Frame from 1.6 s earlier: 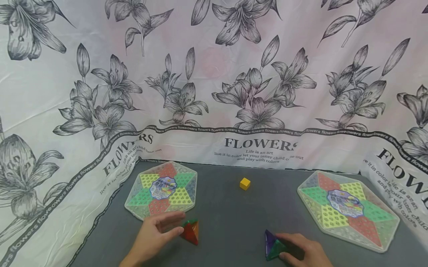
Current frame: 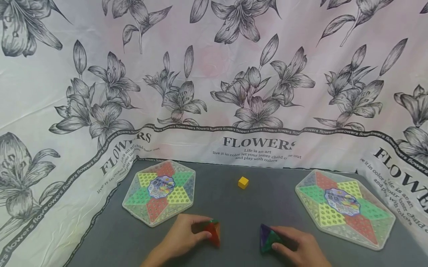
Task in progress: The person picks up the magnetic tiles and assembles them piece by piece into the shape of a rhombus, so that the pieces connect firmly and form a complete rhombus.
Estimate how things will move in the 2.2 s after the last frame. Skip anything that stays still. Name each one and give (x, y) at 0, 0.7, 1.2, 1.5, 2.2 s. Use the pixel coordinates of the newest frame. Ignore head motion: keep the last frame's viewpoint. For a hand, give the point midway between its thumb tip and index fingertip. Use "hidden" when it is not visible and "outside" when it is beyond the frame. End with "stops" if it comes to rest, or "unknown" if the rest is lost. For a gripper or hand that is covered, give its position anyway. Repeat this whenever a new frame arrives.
red, orange and green magnetic tile pyramid: (213, 233) (241, 232) stops
purple and green magnetic tile pyramid: (267, 239) (255, 234) (254, 234) (253, 233) (251, 232)
left hand: (217, 227) (244, 228) stops
right hand: (272, 235) (258, 230) (258, 230) (258, 228) (256, 226)

